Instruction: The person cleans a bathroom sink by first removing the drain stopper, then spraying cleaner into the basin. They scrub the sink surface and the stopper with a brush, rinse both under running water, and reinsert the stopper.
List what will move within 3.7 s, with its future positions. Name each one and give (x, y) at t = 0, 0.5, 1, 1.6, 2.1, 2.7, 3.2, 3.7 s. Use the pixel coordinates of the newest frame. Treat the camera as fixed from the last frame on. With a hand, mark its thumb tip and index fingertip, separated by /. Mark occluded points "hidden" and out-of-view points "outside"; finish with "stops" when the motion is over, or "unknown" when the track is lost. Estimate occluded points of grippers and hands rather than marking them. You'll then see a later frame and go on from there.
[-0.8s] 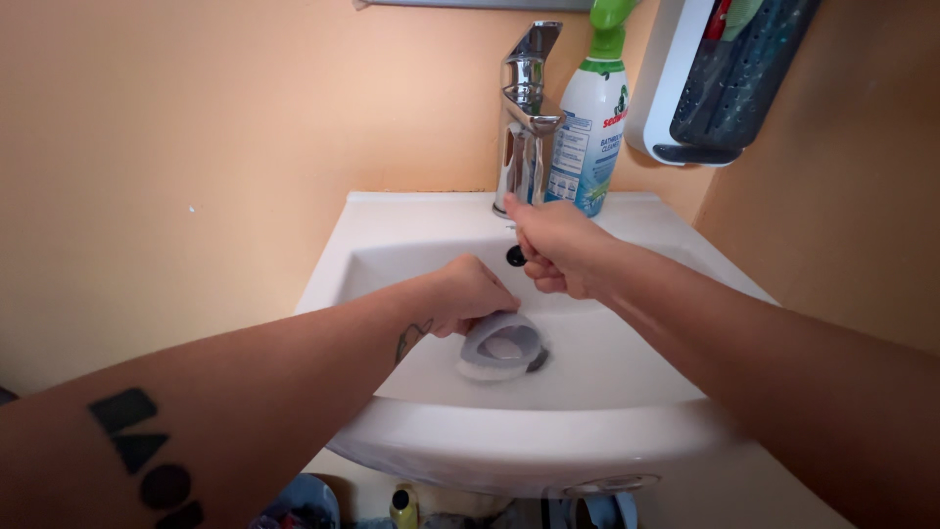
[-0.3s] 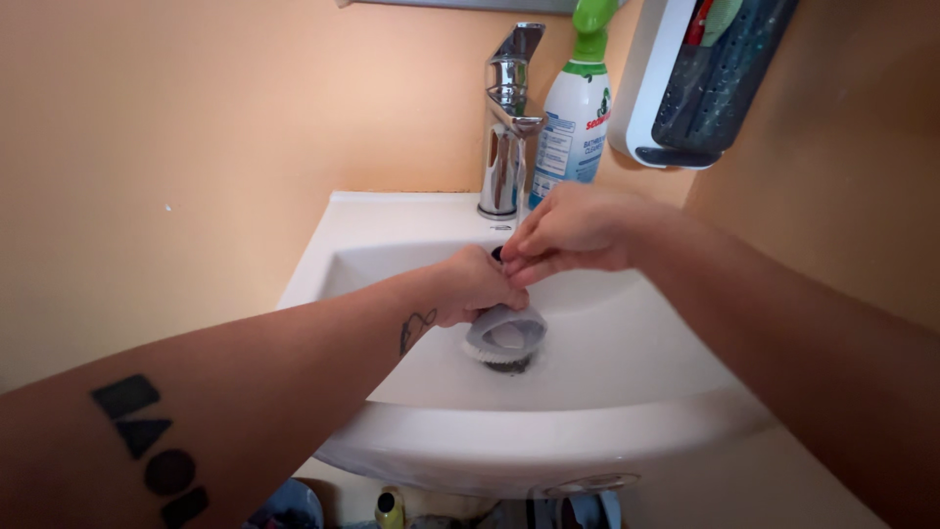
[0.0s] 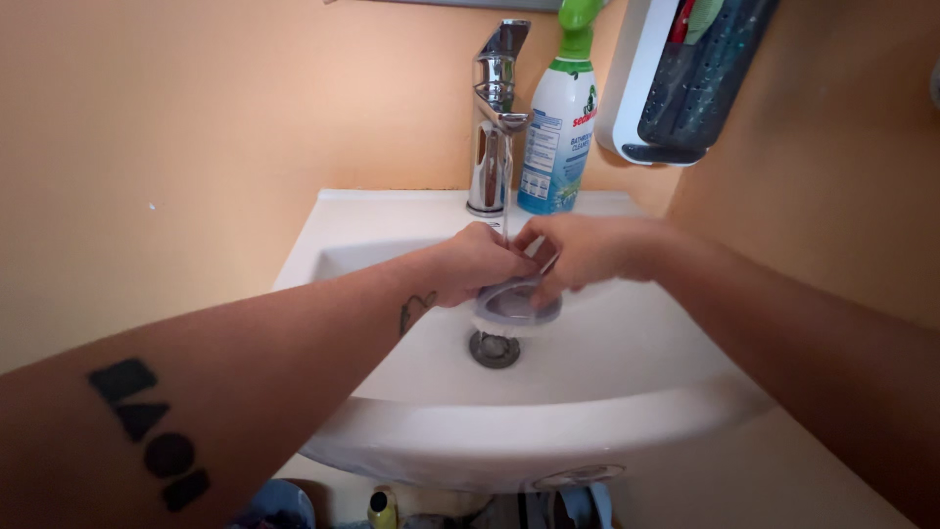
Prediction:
grey scrub brush with white bristles: (515, 304) (492, 343) (495, 352) stops
left hand: (536, 274)/(532, 273) (508, 340)/(510, 329) (522, 255)/(525, 273) (439, 321)/(473, 243) (492, 214)/(476, 223) (492, 242)/(482, 261) (454, 207)/(437, 320) (447, 226)/(431, 335)
right hand: (535, 304)/(518, 265) (532, 330)/(523, 319) (549, 232)/(544, 253) (613, 274)/(604, 259) (582, 263)/(596, 246) (553, 212)/(560, 246) (610, 175)/(647, 291) (603, 207)/(634, 316)

